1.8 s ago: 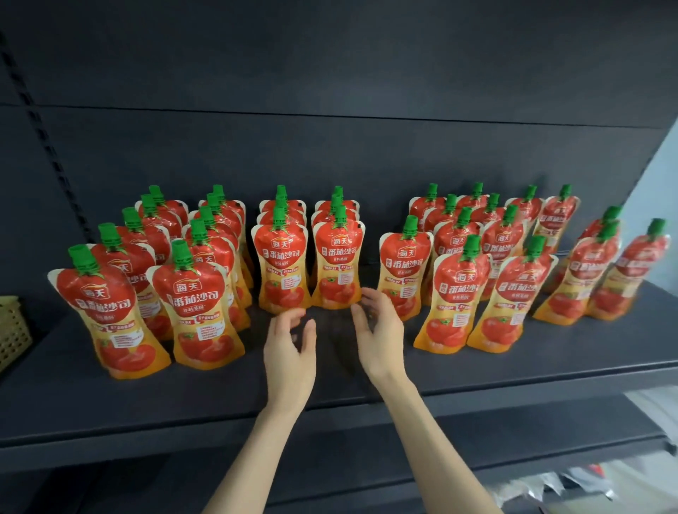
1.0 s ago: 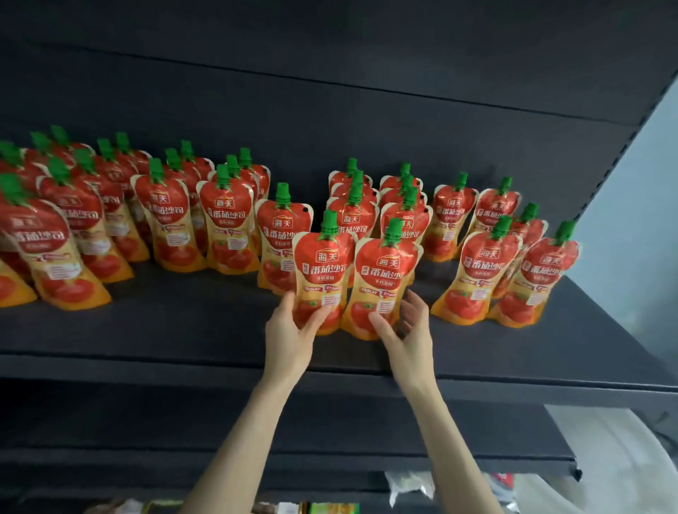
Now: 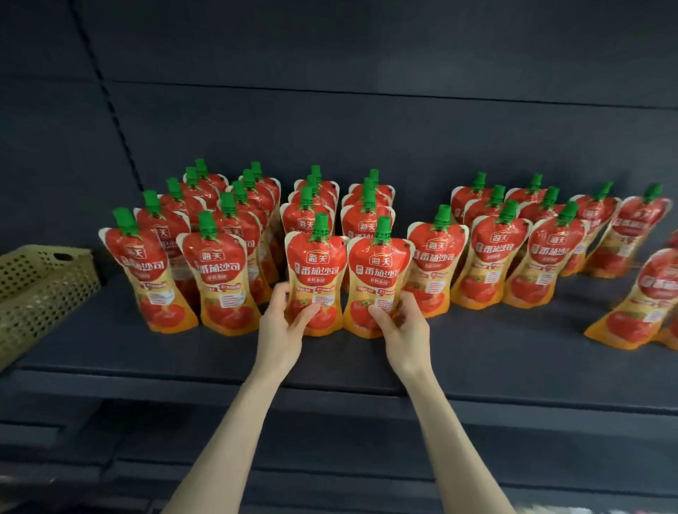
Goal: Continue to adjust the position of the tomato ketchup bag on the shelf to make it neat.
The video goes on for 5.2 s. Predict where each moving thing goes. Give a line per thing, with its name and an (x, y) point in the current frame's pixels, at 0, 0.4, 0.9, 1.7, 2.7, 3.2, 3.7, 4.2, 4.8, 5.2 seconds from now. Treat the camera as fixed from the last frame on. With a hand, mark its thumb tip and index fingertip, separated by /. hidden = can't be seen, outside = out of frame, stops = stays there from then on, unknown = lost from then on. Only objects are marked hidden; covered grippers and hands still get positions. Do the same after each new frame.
red ketchup pouch with green cap: (316, 279) (310, 270) (305, 262) (303, 259) (303, 239) stops
red ketchup pouch with green cap: (376, 282) (366, 274) (362, 265) (364, 265) (369, 245) stops
red ketchup pouch with green cap: (433, 265) (433, 265) (433, 265) (433, 265) (433, 265) (432, 262) (452, 281) (334, 305) (295, 296) (297, 291)
red ketchup pouch with green cap: (489, 259) (489, 259) (489, 259) (489, 259) (489, 259) (491, 256) (498, 275) (407, 301) (359, 298) (368, 292)
left hand: (320, 302)/(308, 287) (323, 303)/(290, 275) (316, 295)/(284, 269) (313, 293)/(280, 267) (422, 304)/(404, 280) (446, 281)/(403, 266) (461, 297)/(439, 279) (345, 324)/(330, 302) (306, 324)/(288, 291) (306, 325)/(277, 296)
right hand: (372, 304)/(381, 299) (358, 304)/(379, 286) (355, 293)/(376, 272) (360, 295)/(380, 274) (475, 292)/(475, 287) (492, 272)/(514, 253) (494, 289)/(490, 274) (402, 317)/(396, 302) (344, 324)/(362, 301) (354, 325)/(379, 300)

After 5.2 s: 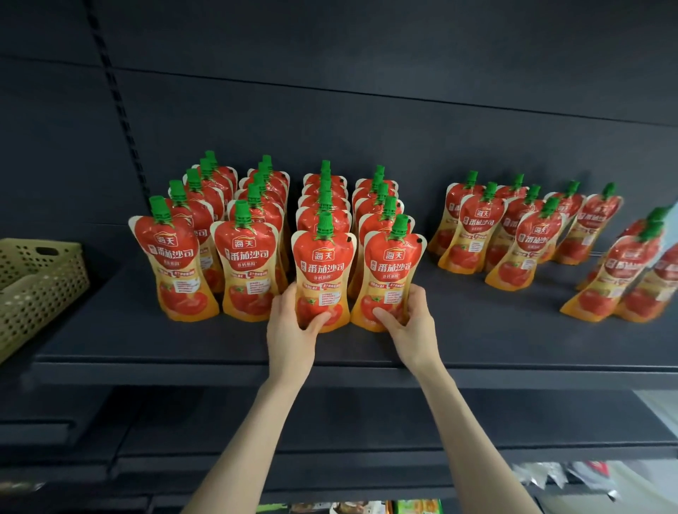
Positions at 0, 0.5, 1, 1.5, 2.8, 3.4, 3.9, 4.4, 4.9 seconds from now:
left hand: (331, 308)/(301, 282) (330, 307)/(301, 285) (327, 307)/(297, 285) (326, 307)/(298, 285) (435, 297)/(433, 286) (485, 240)/(451, 224) (474, 240)/(459, 232) (482, 226)/(458, 211) (491, 168)/(471, 160)
right hand: (375, 307)/(395, 284) (371, 304)/(392, 282) (375, 311)/(390, 290) (375, 310)/(390, 287) (493, 283)/(493, 278) (526, 244)/(546, 228) (522, 244)/(539, 233) (542, 229)/(573, 207) (530, 164)/(531, 152)

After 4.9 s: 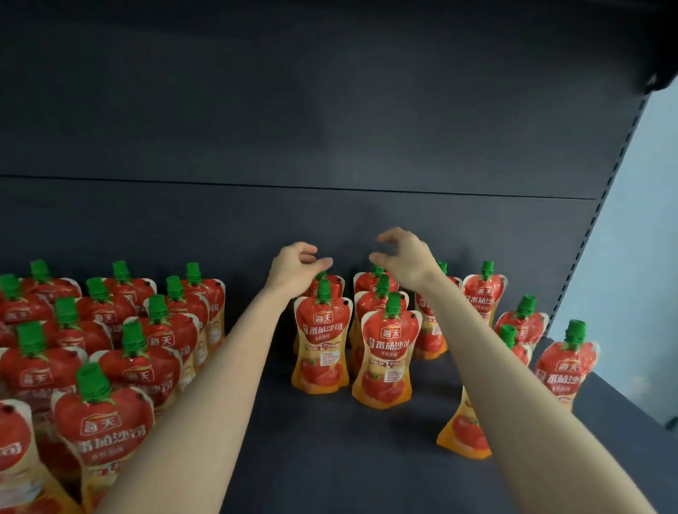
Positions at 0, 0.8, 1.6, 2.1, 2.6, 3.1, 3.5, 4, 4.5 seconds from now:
red ketchup pouch with green cap: (322, 340) (322, 340) (322, 340) (322, 340) (322, 340) (322, 340) (323, 339) (274, 345) (271, 339)
red ketchup pouch with green cap: (372, 305) (372, 305) (372, 305) (372, 305) (372, 305) (372, 305) (370, 314) (325, 337) (315, 341)
red ketchup pouch with green cap: (321, 288) (273, 314) (271, 317) (273, 317) (274, 316) (271, 294) stops
red ketchup pouch with green cap: (373, 283) (331, 285) stops
left hand: (331, 257)/(316, 246) (278, 257)/(275, 254) (270, 260)/(267, 253) (273, 261)/(268, 252) (274, 262)/(272, 253) (279, 255)/(269, 246) (327, 298)/(326, 291) (270, 303)/(270, 294) (271, 353)/(246, 337)
right hand: (373, 251)/(379, 235) (331, 267)/(329, 261) (321, 266)/(316, 266) (327, 265)/(320, 265) (326, 265)/(320, 265) (336, 259)/(337, 249) (371, 287)/(366, 285) (318, 285)/(310, 287) (310, 291)/(313, 271)

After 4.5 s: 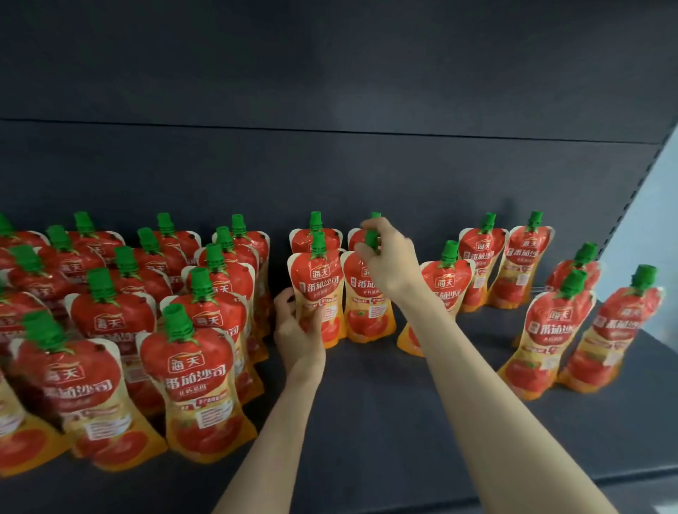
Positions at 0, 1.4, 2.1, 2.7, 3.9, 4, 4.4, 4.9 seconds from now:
red ketchup pouch with green cap: (441, 295) (441, 295) (441, 295) (441, 295) (451, 337) (433, 340) (338, 327) (315, 320)
red ketchup pouch with green cap: (318, 291) (317, 285) (316, 284) (316, 284) (316, 259) stops
red ketchup pouch with green cap: (367, 291) (377, 283) (376, 283) (376, 283) (376, 255) stops
red ketchup pouch with green cap: (546, 339) (546, 339) (546, 339) (546, 339) (504, 336) (478, 334) (390, 316) (385, 310)
left hand: (322, 304)/(295, 288) (323, 312)/(295, 295) (320, 313)/(292, 296) (323, 326)/(298, 305) (445, 352)/(431, 340) (428, 356)/(413, 345) (338, 342)/(324, 326) (328, 347)/(300, 329)
right hand: (361, 241)/(363, 221) (363, 303)/(391, 284) (364, 304)/(389, 286) (366, 315)/(402, 292) (511, 360)/(526, 356) (487, 361)/(505, 359) (390, 335)/(404, 327) (373, 346)/(396, 320)

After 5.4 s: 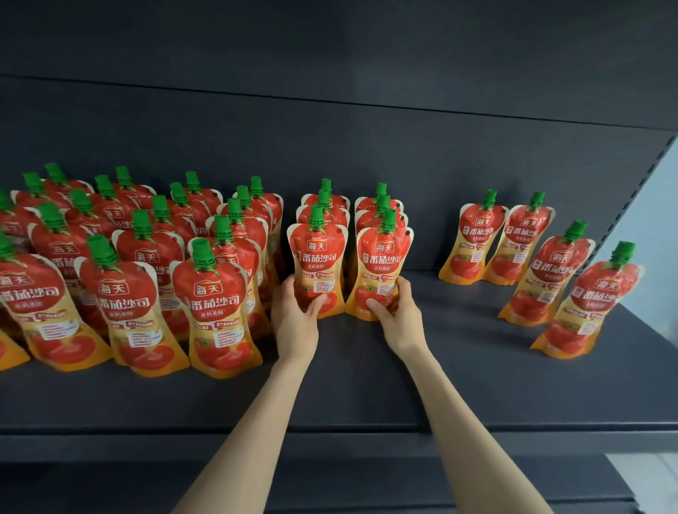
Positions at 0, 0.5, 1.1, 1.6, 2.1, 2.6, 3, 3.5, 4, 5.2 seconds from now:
red ketchup pouch with green cap: (318, 265) (317, 264) (317, 263) (317, 264) (321, 248) stops
red ketchup pouch with green cap: (380, 268) (382, 268) (381, 267) (381, 268) (386, 251) stops
red ketchup pouch with green cap: (548, 278) (548, 278) (548, 278) (548, 278) (548, 278) (548, 278) (558, 268) (555, 287) (443, 318) (316, 285)
red ketchup pouch with green cap: (588, 304) (588, 304) (588, 304) (588, 304) (588, 304) (588, 304) (588, 301) (616, 296) (517, 316) (384, 288)
left hand: (324, 292)/(294, 273) (323, 293)/(296, 275) (323, 294)/(295, 274) (323, 295)/(294, 275) (328, 305)/(305, 284) (521, 317)/(511, 304) (560, 282)/(544, 267) (557, 289)/(553, 285) (457, 316)/(433, 302) (325, 313)/(297, 290)
right hand: (367, 296)/(387, 277) (369, 297)/(393, 276) (369, 297)/(393, 276) (368, 297)/(393, 281) (401, 307)/(417, 286) (596, 333)/(600, 325) (582, 316)/(591, 307) (613, 305)/(612, 299) (519, 324)/(515, 318) (375, 314)/(394, 297)

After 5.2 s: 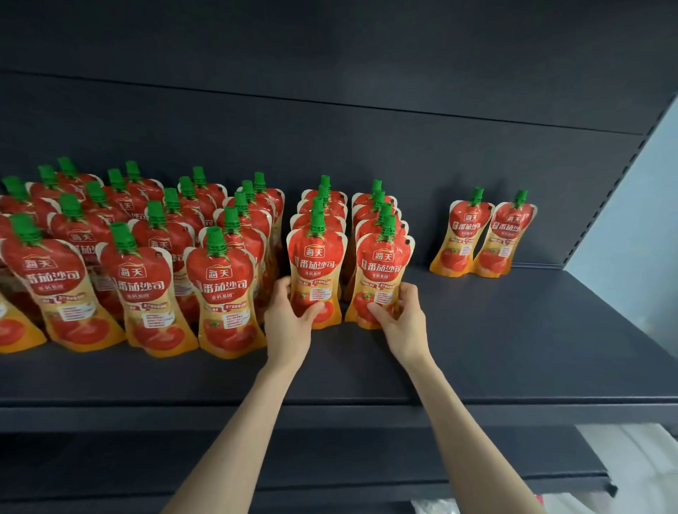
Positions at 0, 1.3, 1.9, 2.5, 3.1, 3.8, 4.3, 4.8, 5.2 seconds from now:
red ketchup pouch with green cap: (462, 235) (462, 235) (462, 235) (462, 235) (459, 236) (481, 284) (359, 346) (321, 305) (316, 299)
red ketchup pouch with green cap: (503, 236) (503, 236) (503, 236) (503, 236) (503, 235) (526, 276) (435, 332) (382, 306) (383, 302)
red ketchup pouch with green cap: (316, 273) (315, 273) (316, 273) (319, 255) stops
red ketchup pouch with green cap: (379, 277) (379, 277) (381, 278) (389, 258) stops
left hand: (325, 299)/(298, 278) (319, 302)/(297, 283) (321, 314)/(286, 289) (472, 277)/(469, 268) (470, 250)/(448, 245) (491, 301)/(464, 289) (367, 367)/(350, 352) (322, 324)/(308, 312) (321, 331)/(297, 304)
right hand: (371, 300)/(388, 285) (370, 308)/(386, 287) (379, 311)/(396, 294) (513, 267)/(510, 265) (498, 248)/(501, 244) (526, 289)/(514, 288) (434, 352)/(427, 342) (378, 321)/(380, 317) (370, 335)/(387, 318)

